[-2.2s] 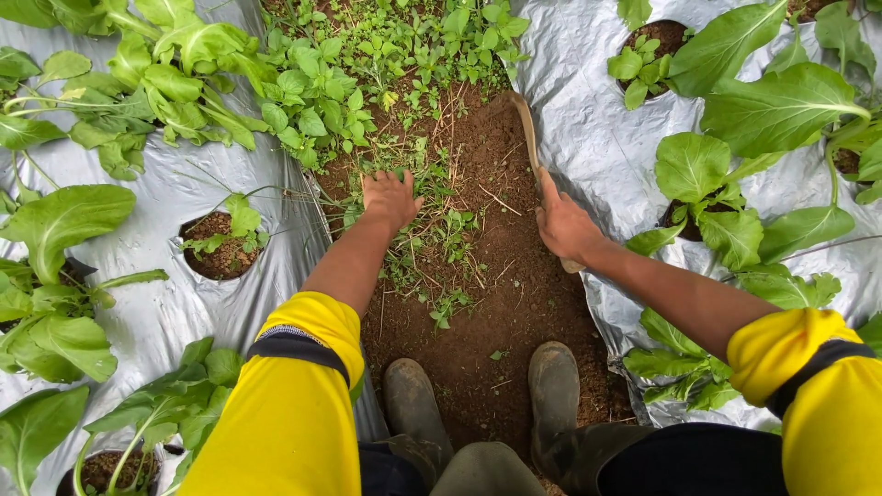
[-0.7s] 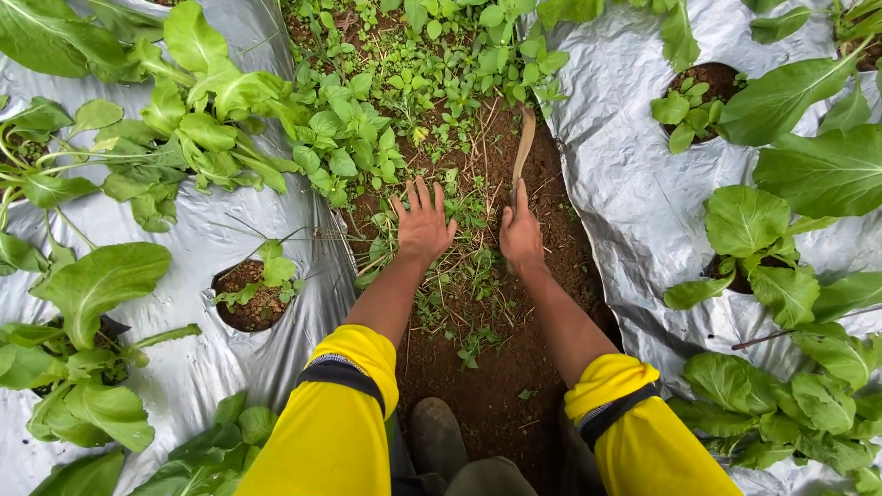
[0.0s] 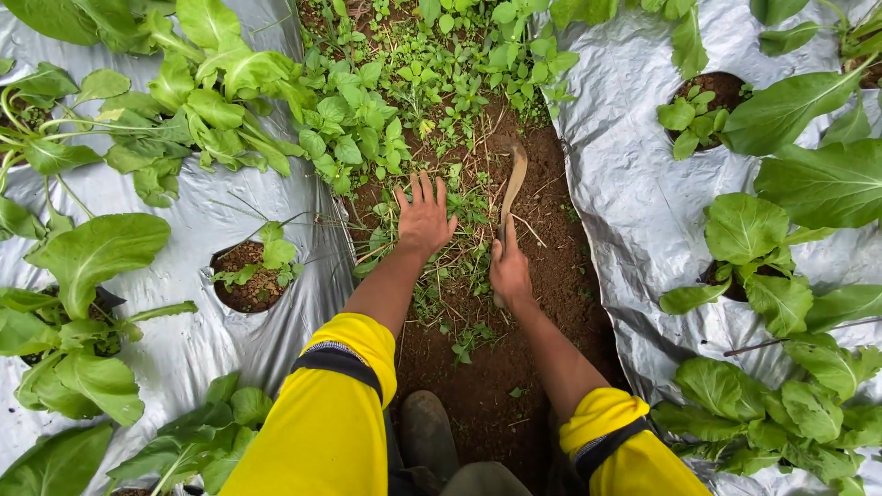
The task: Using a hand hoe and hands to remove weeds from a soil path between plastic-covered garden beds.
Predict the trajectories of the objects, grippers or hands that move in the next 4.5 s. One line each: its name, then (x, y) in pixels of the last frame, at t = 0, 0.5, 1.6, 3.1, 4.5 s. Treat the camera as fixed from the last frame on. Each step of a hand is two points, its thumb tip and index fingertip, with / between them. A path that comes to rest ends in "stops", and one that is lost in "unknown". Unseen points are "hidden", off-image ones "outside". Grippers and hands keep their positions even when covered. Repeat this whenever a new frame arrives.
curved hand hoe (sickle): (506, 209) (503, 202) (496, 192) (484, 217) (489, 262)
bunch of loose green weeds: (445, 258) (445, 258) (445, 258) (444, 266) (412, 264)
left hand: (454, 219)/(439, 182) (453, 218)/(436, 181) (451, 218)/(430, 181) (449, 219)/(424, 184) (434, 222)/(404, 189)
right hand: (499, 244)/(513, 216) (499, 233)/(511, 208) (488, 228)/(504, 204) (476, 253)/(489, 227) (477, 303)/(495, 274)

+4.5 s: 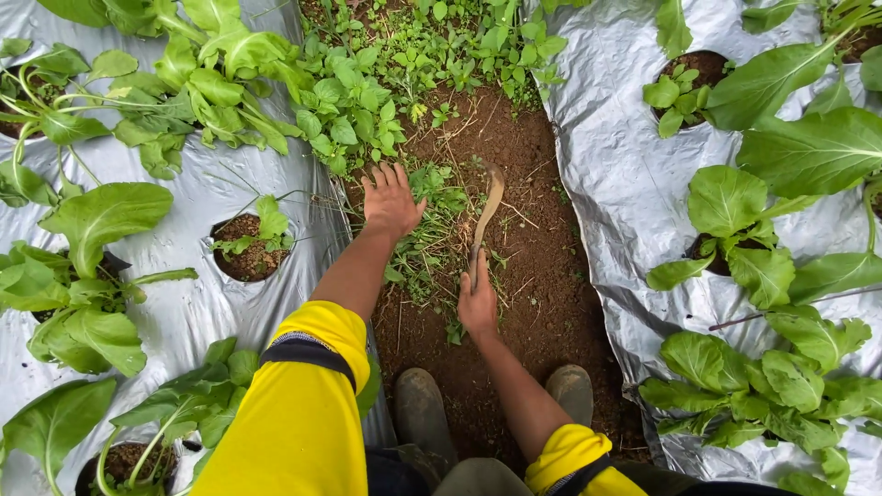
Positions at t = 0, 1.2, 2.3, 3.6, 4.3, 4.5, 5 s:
curved hand hoe (sickle): (478, 238) (442, 185) (421, 183) (415, 195) (419, 210) (413, 228) (409, 205)
bunch of loose green weeds: (430, 234) (430, 234) (430, 234) (430, 234) (376, 230) (369, 228) (365, 223)
left hand: (425, 199)/(397, 169) (346, 255)/(335, 222) (336, 262)/(333, 223) stops
right hand: (466, 278)/(484, 250) (443, 224)/(452, 198) (423, 213)/(433, 191) (421, 233)/(426, 203) (427, 250)/(432, 220) (419, 261)/(425, 234) (411, 244)/(421, 218)

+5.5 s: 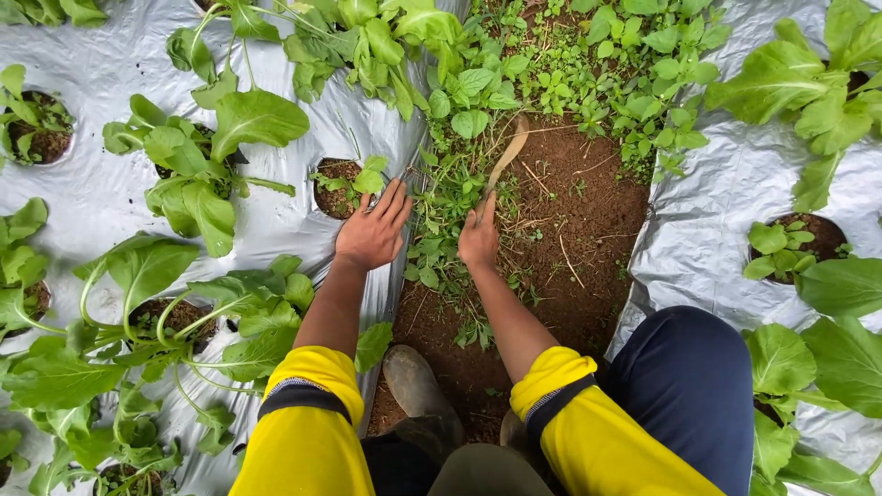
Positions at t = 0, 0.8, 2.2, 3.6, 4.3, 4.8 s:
curved hand hoe (sickle): (492, 182) (488, 173) (496, 155) (491, 161) (499, 179) (496, 172)
right hand: (475, 213)/(495, 195) (474, 204)/(491, 184) (484, 182)/(502, 162) (481, 191)/(496, 171) (486, 206)/(506, 190) (486, 201)/(504, 179)

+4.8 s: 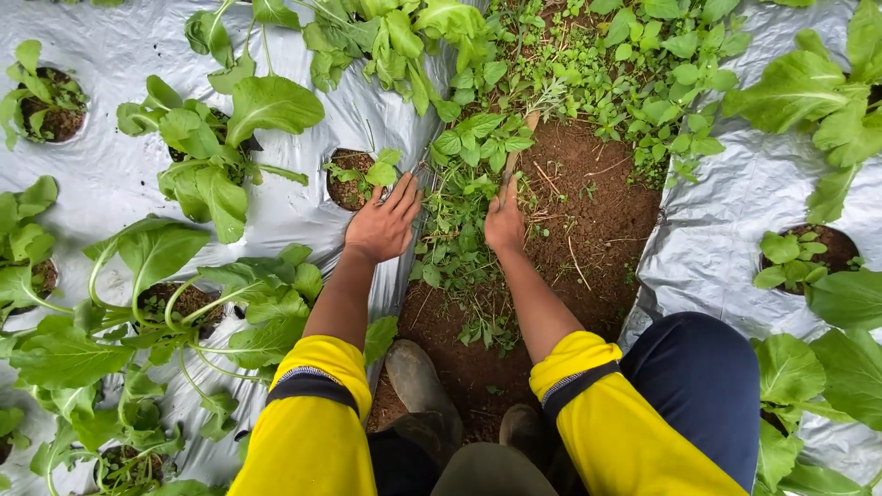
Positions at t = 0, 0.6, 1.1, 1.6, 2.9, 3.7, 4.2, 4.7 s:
curved hand hoe (sickle): (509, 171) (492, 206) (502, 191) (491, 198) (490, 157) (510, 194) (498, 258) (515, 293)
bunch of loose green weeds: (460, 220) (456, 215) (460, 215) (460, 215) (452, 230) (456, 229) (463, 261) (463, 261)
left hand: (409, 226)/(421, 192) (409, 226)/(422, 193) (409, 225)/(420, 194) (409, 225)/(421, 193) (409, 225)/(420, 194) (409, 225)/(415, 201) (429, 237)/(424, 221) (536, 317)/(522, 276)
right hand: (497, 200)/(515, 178) (475, 243)/(496, 215) (490, 217)/(508, 202) (480, 220)/(497, 206) (478, 179)/(490, 170) (496, 227)/(505, 221) (494, 297)/(502, 290) (518, 328)/(530, 310)

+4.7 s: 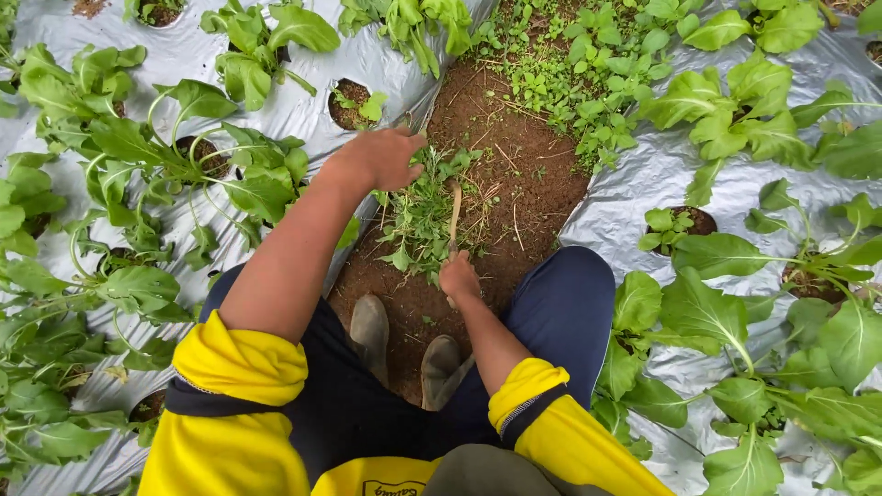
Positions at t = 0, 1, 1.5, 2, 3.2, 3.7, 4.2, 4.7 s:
curved hand hoe (sickle): (453, 231) (453, 196) (448, 233) (482, 172) (478, 169) (464, 180) (460, 195) (470, 207)
bunch of loose green weeds: (425, 214) (425, 214) (403, 214) (396, 208) stops
left hand: (422, 166)/(424, 148) (372, 137)/(368, 125) (377, 129)/(368, 116) (383, 139)/(376, 123) (402, 140)/(392, 126) (402, 141)/(394, 127) stops
right hand: (450, 257)/(465, 252) (434, 229)/(440, 237) (443, 263)/(455, 268) (465, 197)/(470, 205) (461, 191)/(466, 200) (448, 203)/(454, 211) (441, 216)/(449, 226) (453, 230)/(454, 239)

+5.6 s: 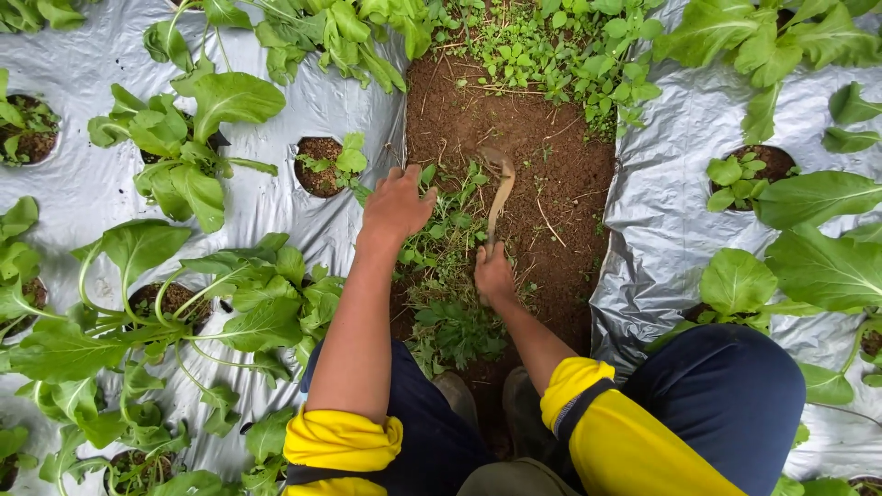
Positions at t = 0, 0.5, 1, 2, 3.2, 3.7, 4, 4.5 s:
curved hand hoe (sickle): (493, 216) (484, 205) (514, 187) (516, 232) (546, 222) (542, 184) (517, 174) (535, 233)
bunch of loose green weeds: (448, 276) (448, 276) (448, 276) (448, 276) (444, 230) (437, 220) (433, 221) (449, 227)
left hand: (436, 188)/(417, 170) (440, 189)/(417, 169) (441, 190)/(419, 171) (443, 218)/(419, 210) (454, 252)/(427, 270) (442, 245)/(424, 272) (447, 239)/(423, 271) (453, 245)/(457, 268)
right hand: (482, 248)/(489, 253) (475, 240)/(483, 242) (497, 224)/(514, 205) (523, 275)/(531, 256) (547, 256)/(561, 236) (549, 212)/(560, 199) (534, 193)/(540, 181) (544, 251)/(548, 240)

